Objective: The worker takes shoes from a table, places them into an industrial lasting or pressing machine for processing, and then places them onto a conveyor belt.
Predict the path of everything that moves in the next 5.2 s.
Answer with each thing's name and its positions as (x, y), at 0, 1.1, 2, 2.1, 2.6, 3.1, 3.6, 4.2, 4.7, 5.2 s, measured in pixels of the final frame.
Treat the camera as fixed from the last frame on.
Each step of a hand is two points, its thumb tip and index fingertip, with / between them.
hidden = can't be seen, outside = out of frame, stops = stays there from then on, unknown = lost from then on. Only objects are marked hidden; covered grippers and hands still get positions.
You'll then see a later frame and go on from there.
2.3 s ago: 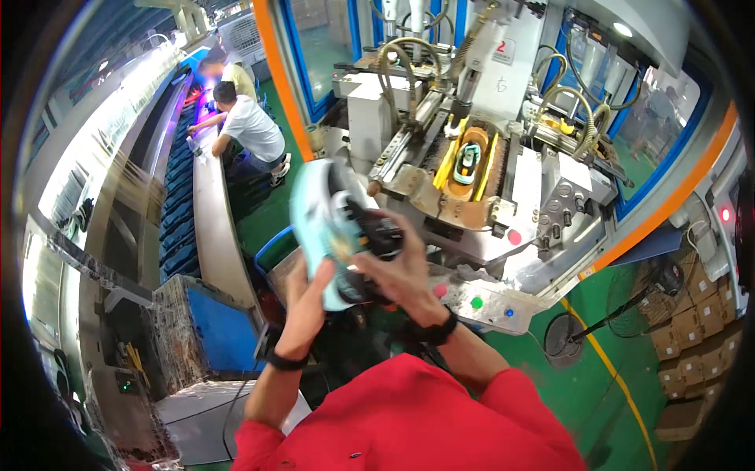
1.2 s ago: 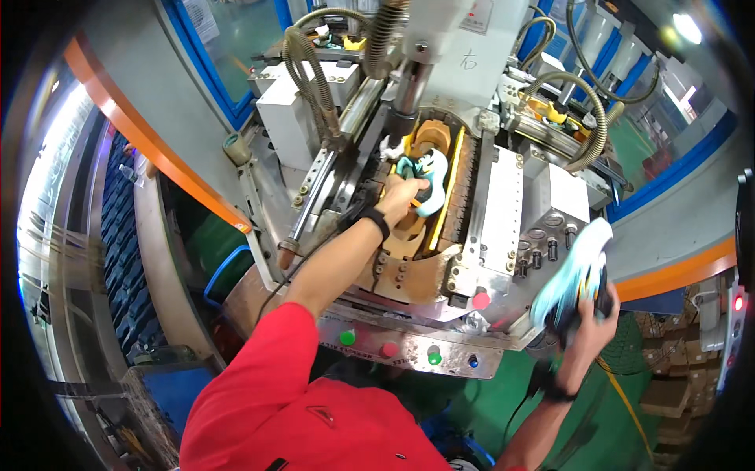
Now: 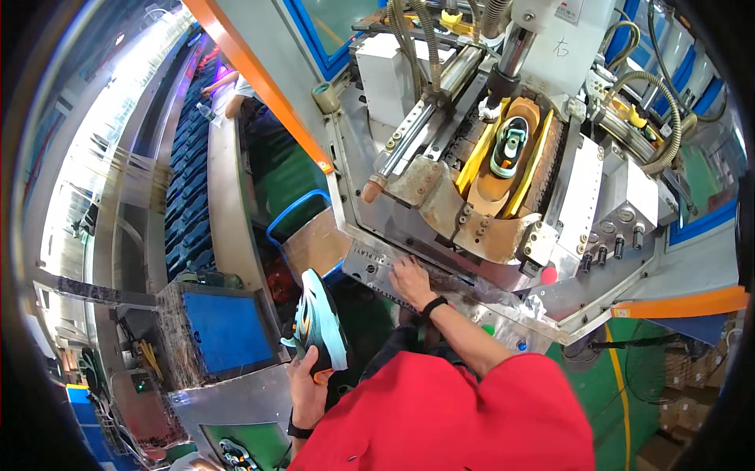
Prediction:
black and turquoise sneaker: (316, 325) (282, 437) (283, 452) (289, 454) stops
black and turquoise sneaker: hidden hidden (83, 349) (92, 356) (79, 362) (193, 353) (537, 258) (617, 268) (508, 152) (494, 150)
black and turquoise sneaker: hidden hidden hidden hidden hidden (518, 178) (518, 178) (509, 142) (367, 207) (294, 314)
left hand: (311, 347)/(316, 342) (281, 437)/(288, 439) (285, 451)/(284, 461) (287, 451)/(287, 461) (231, 419)/(233, 412) (186, 354)/(209, 339) (494, 214)/(477, 189) (512, 161)/(500, 146) (346, 250)/(354, 228) (303, 335)/(305, 324)
right hand: (393, 272)/(395, 266) (149, 262)/(142, 258) (81, 333)/(75, 331) (86, 335)/(78, 331) (61, 339)/(59, 334) (175, 291)/(183, 263) (537, 289)/(562, 258) (621, 286)/(642, 276) (513, 140)/(529, 138) (411, 243)/(410, 234)

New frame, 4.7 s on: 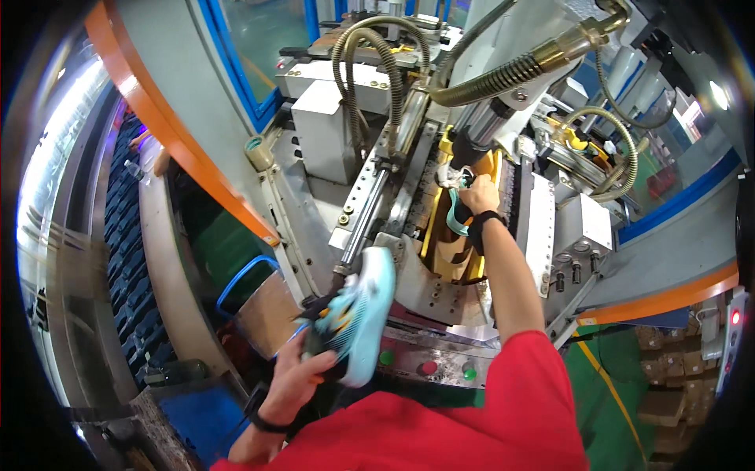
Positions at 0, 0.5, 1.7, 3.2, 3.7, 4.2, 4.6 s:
black and turquoise sneaker: (352, 318) (290, 418) outside hidden hidden hidden hidden
black and turquoise sneaker: hidden hidden hidden hidden (474, 360) (587, 347) (535, 211)
black and turquoise sneaker: hidden hidden hidden hidden (538, 304) (465, 189) (456, 253)
left hand: (333, 356)/(330, 325) (301, 427)/(297, 415) outside outside (443, 364)/(436, 322) (471, 209)/(446, 182) (438, 265)/(434, 255)
right hand: (464, 189)/(479, 184) (382, 318)/(379, 310) unknown

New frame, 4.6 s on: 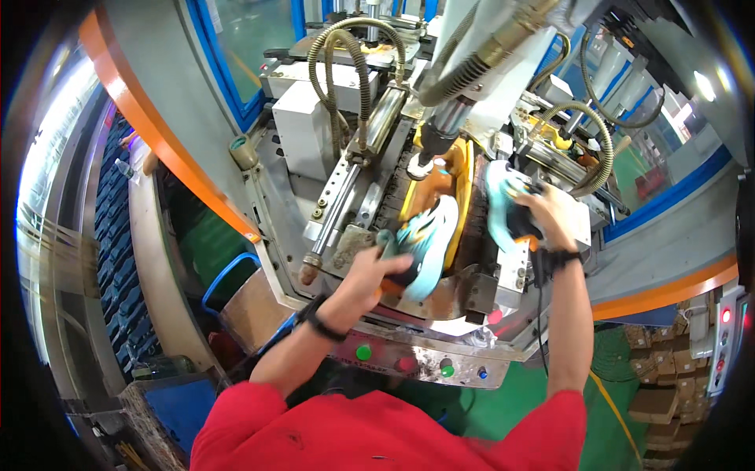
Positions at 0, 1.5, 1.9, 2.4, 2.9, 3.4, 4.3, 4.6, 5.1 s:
black and turquoise sneaker: (425, 245) outside outside outside hidden hidden hidden hidden hidden
black and turquoise sneaker: hidden hidden hidden hidden hidden (291, 405) (565, 318) (503, 204) (431, 192)
black and turquoise sneaker: hidden hidden hidden hidden hidden hidden (485, 206) (400, 230) (222, 386)
left hand: (410, 258)/(407, 249) outside outside outside outside/(190, 466) (275, 429)/(281, 395) (454, 210)/(435, 191) (398, 262)/(402, 252) (231, 411)/(220, 395)
right hand: (521, 201)/(533, 198) (156, 352)/(143, 344) unknown

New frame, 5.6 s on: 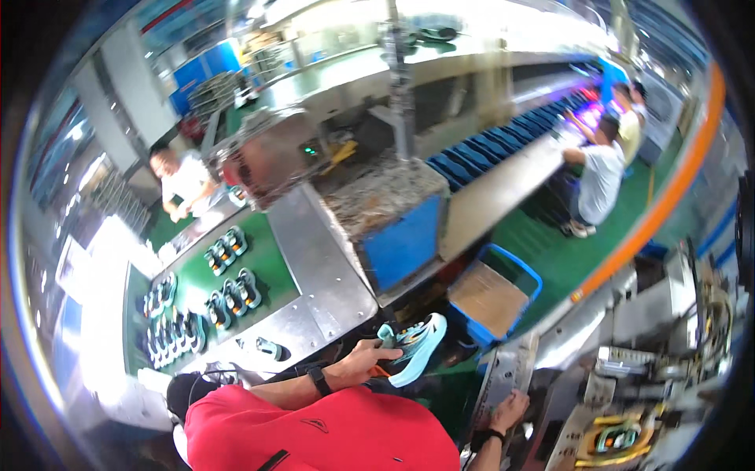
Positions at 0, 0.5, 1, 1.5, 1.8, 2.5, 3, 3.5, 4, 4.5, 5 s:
black and turquoise sneaker: hidden hidden hidden hidden hidden hidden (614, 465) (609, 447) (557, 346) (439, 349) (311, 310)
black and turquoise sneaker: (412, 346) (296, 289) (252, 235) stops
black and turquoise sneaker: hidden hidden (267, 84) (265, 92) (251, 81) (520, 355) outside hidden (610, 443) (617, 444) hidden
left hand: (401, 351)/(401, 351) (300, 293)/(299, 295) (264, 239)/(251, 239) (263, 245)/(254, 246) (298, 257)/(310, 260) (492, 346)/(530, 332) outside/(601, 457) (608, 446)/(606, 440) (525, 345)/(529, 334) (425, 351)/(428, 351) (313, 312)/(313, 316)
right hand: (513, 398)/(514, 394) (486, 182)/(486, 173) (283, 60)/(292, 50) (256, 91)/(265, 81) (254, 85)/(253, 66) (509, 412)/(553, 381) outside unknown

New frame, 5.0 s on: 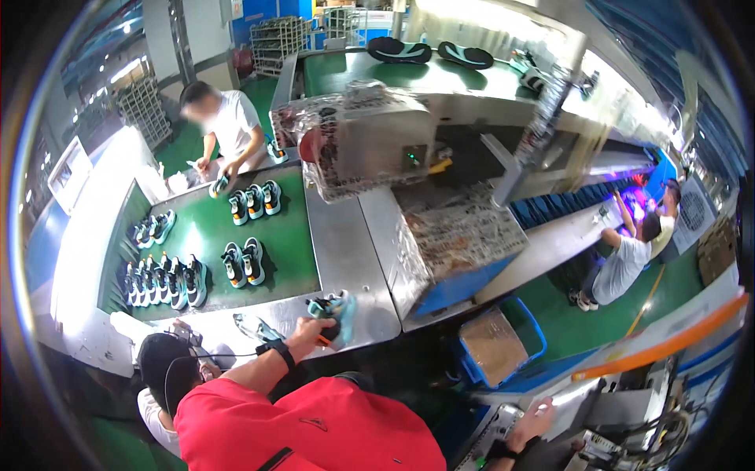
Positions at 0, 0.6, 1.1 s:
black and turquoise sneaker: (334, 318) (273, 254) (269, 251)
left hand: (333, 320)/(331, 322) (287, 270)/(270, 264) (279, 268)/(264, 262)
right hand: (538, 404)/(543, 400) (392, 39)/(384, 23) (397, 54)/(403, 40)

